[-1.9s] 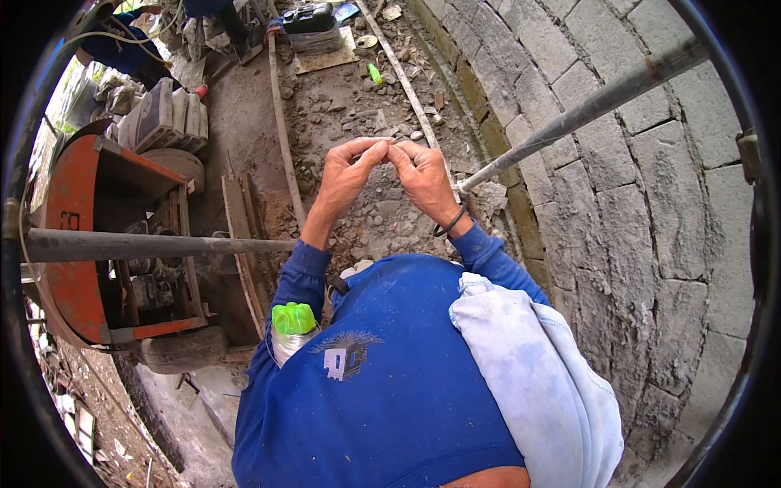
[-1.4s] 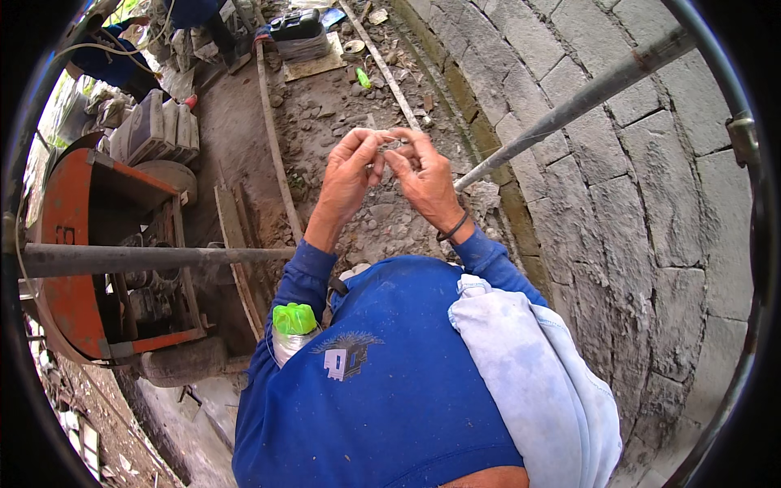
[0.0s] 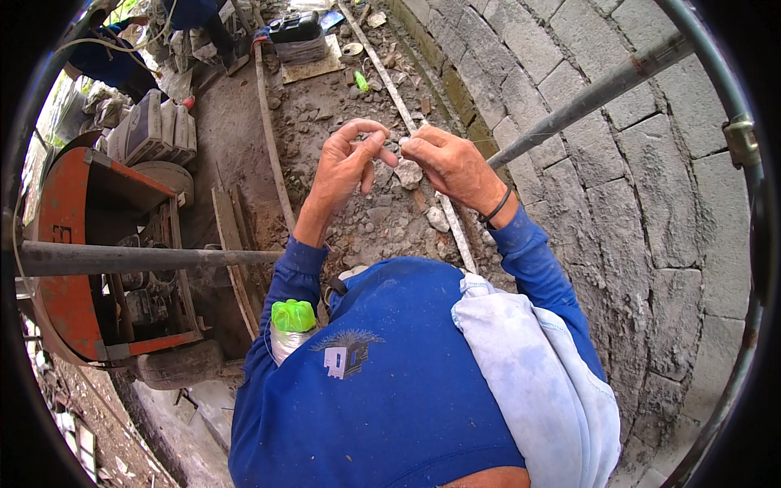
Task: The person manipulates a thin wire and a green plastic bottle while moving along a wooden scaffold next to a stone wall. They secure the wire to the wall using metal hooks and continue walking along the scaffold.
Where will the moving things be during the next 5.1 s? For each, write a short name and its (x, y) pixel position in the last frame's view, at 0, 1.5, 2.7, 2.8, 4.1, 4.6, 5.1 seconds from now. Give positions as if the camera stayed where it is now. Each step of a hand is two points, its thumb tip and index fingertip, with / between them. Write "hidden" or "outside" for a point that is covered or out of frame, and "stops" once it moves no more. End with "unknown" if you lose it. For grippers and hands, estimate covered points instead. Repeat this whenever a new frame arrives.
thin white line: (395, 142) (447, 149) (439, 151) (437, 149) (442, 156) (442, 162) (449, 163)
left hand: (381, 136)/(388, 136) (425, 157)/(431, 160) (433, 149)/(439, 157) (432, 150)/(437, 157) (435, 156)/(437, 161) (434, 164)/(436, 167) (430, 163)/(432, 166)
right hand: (415, 160)/(406, 151) (465, 151)/(466, 142) (448, 155)/(441, 151) (446, 154)/(439, 151) (448, 172)/(448, 157) (450, 169)/(456, 159) (474, 153)/(472, 139)

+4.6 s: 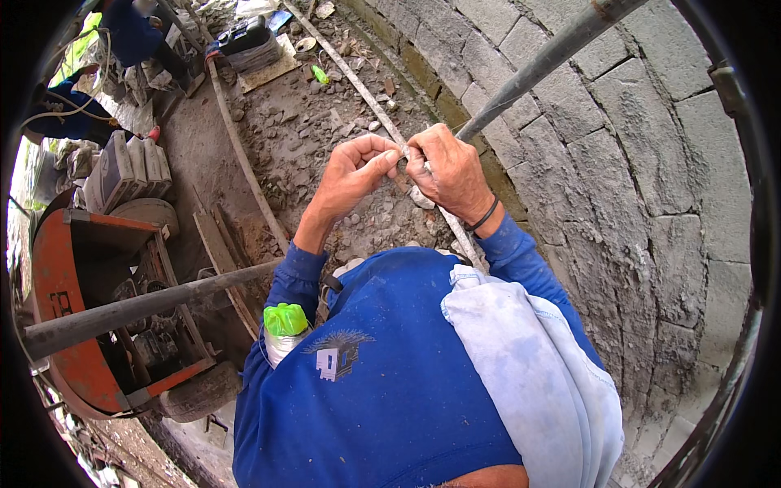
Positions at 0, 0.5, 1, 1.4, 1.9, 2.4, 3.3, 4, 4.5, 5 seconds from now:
thin white line: (403, 150) (409, 150) (409, 152) (407, 154) (407, 156) (415, 161) (409, 167) (410, 165) (387, 165) (379, 141)
left hand: (394, 153)/(398, 156) (390, 154)/(394, 156) (396, 158)/(399, 159) (396, 160)/(400, 159) (398, 160)/(401, 161) (407, 169)/(407, 169) (404, 158)/(403, 142) (406, 167)/(401, 154) (379, 150)/(377, 147) (343, 198)/(333, 223)
right hand: (413, 155)/(416, 145) (433, 135)/(428, 120) (425, 159)/(426, 152) (416, 163)/(421, 155) (418, 162)/(426, 161) (428, 167)/(435, 159) (419, 189)/(425, 189) (422, 187)/(432, 189) (394, 160)/(394, 135) (427, 96)/(436, 124)

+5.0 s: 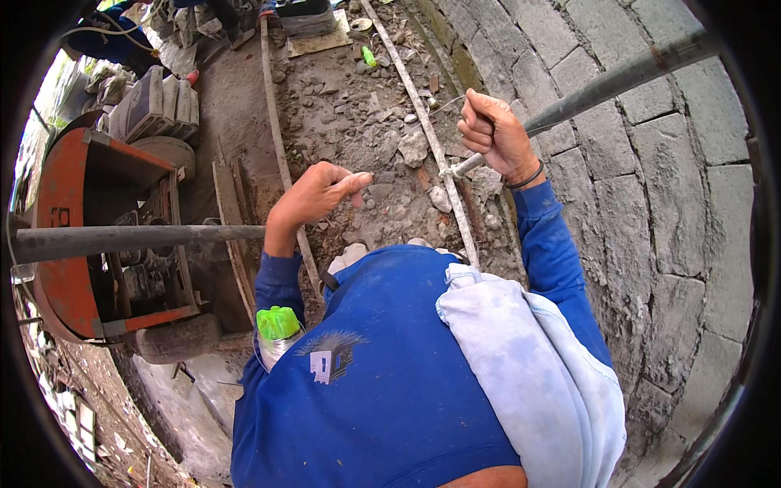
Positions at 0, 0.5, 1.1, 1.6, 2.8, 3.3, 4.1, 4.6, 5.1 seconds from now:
green plastic bottle wound with line: (277, 333) (277, 333) (277, 333) (277, 333) (277, 333) (277, 333) (277, 333) (277, 333) (281, 300)
thin white line: (417, 127) (453, 135) (421, 140) (402, 145) (390, 145) (384, 150) (427, 119) (356, 136) (335, 87)
left hand: (368, 174)/(352, 198) (335, 86)/(381, 74) (300, 78)/(360, 76) (266, 91)/(324, 87) (253, 98)/(304, 98) (245, 109)/(294, 108) (434, 145)/(431, 118) (340, 116)/(348, 124) (300, 87)/(309, 97)
right hand: (474, 95)/(477, 125) (521, 132)/(511, 171) (507, 128)/(497, 170) (502, 130)/(496, 172) (488, 130)/(485, 168) (482, 132)/(479, 170) (426, 130)/(425, 129) (430, 139)/(448, 103) (300, 325)/(271, 286)

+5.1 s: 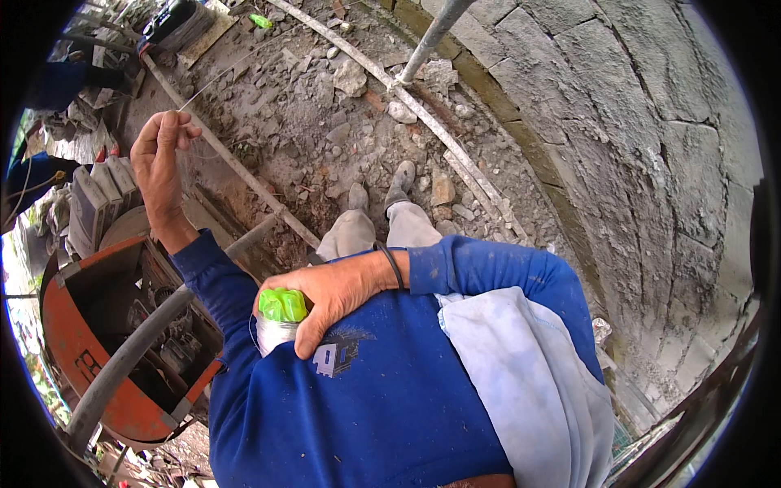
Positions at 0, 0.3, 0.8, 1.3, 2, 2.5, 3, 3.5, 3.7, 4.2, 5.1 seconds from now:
green plastic bottle wound with line: (279, 320) (291, 214) (270, 102) (329, 144) (351, 206) (543, 399) outside (549, 361) (549, 284) (537, 304) outside
thin white line: (207, 88) (203, 75) (243, 116) (302, 108) (331, 119) (401, 135) (517, 221) (552, 213) (562, 217) (530, 207) (553, 194)
left hand: (172, 116)/(190, 116) (186, 82)/(199, 88) (225, 118)/(240, 121) (312, 78)/(324, 92) (317, 123)/(330, 140) (391, 147)/(399, 148) (515, 207)/(514, 212) (550, 235)/(547, 245) (558, 240)/(555, 249) (528, 213)/(524, 222) (552, 214)/(549, 216)
right hand: (297, 354)/(259, 319) (321, 160)/(295, 165) (244, 62)/(269, 56) (325, 82)/(327, 80) (354, 212)/(414, 162) (559, 401)/(557, 391) (506, 474)/outside (540, 361)/(545, 351) (548, 301)/(549, 277) (538, 315)/(533, 304) outside/(542, 486)

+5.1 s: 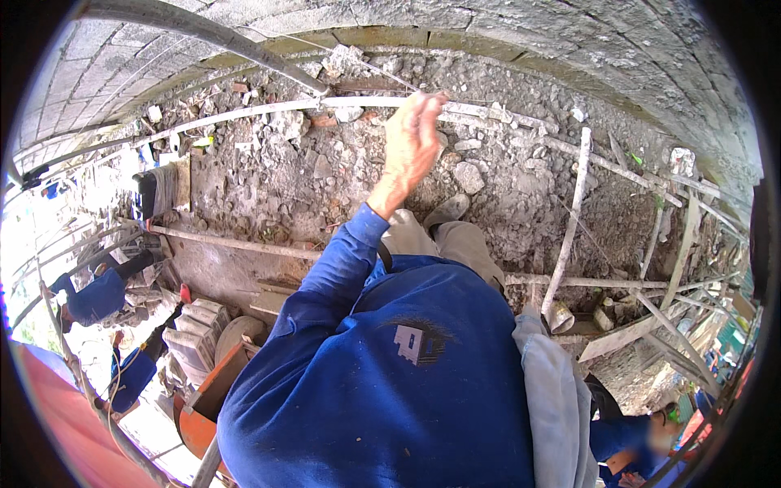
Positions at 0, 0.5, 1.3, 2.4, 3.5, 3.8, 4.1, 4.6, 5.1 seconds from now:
green plastic bottle wound with line: (671, 415) (662, 402) (616, 274) (387, 67) (545, 58) (530, 104) (456, 62) (634, 347) (581, 140)
thin white line: (409, 88) (408, 121) (375, 124) (335, 178) (302, 152) (337, 145) (366, 154) (434, 102) (449, 91)
left hand: (425, 105)/(433, 108) (335, 83)/(345, 82) (397, 139)/(405, 148) (356, 177)/(366, 191) (375, 176)/(380, 176) (392, 170)/(395, 174) (415, 182)/(420, 184) (433, 109)/(440, 118) (441, 68)/(454, 78)
right hand: (693, 397)/(685, 392) (679, 399)/(672, 393) (612, 280)/(614, 281) (408, 97)/(415, 88) (549, 72)/(559, 75) (547, 138)/(549, 142) (472, 164)/(459, 162) (646, 337)/(644, 334) (527, 141)/(500, 123)

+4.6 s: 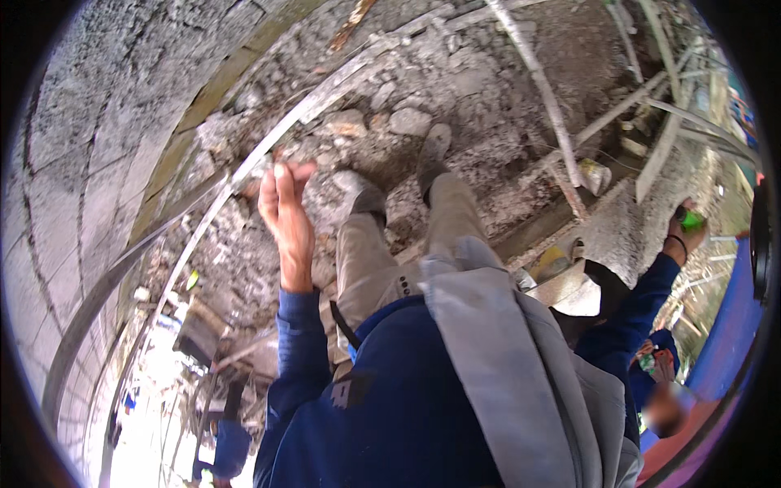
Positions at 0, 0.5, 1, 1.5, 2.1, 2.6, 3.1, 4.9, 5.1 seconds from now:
green plastic bottle wound with line: (691, 221) (429, 109) (509, 107) (493, 53) stops
thin white line: (275, 162) (256, 172) (231, 153) (234, 157) (143, 215) (212, 160) (173, 198) (238, 118) (235, 116)
left hand: (280, 171)/(298, 169) (220, 164)/(243, 153) (203, 150)/(220, 143) (208, 150)/(221, 141) (112, 180)/(135, 151) (119, 159)/(137, 136) (120, 197)/(125, 182) (221, 121)/(240, 112) (230, 117)/(247, 107)
right hand: (698, 200)/(694, 193) (409, 104)/(363, 105) (490, 94)/(493, 105) (457, 74)/(463, 82) (295, 197)/(287, 183) (470, 152)/(453, 152) (286, 156)/(291, 99) (310, 137)/(303, 95) (411, 95)/(408, 70)

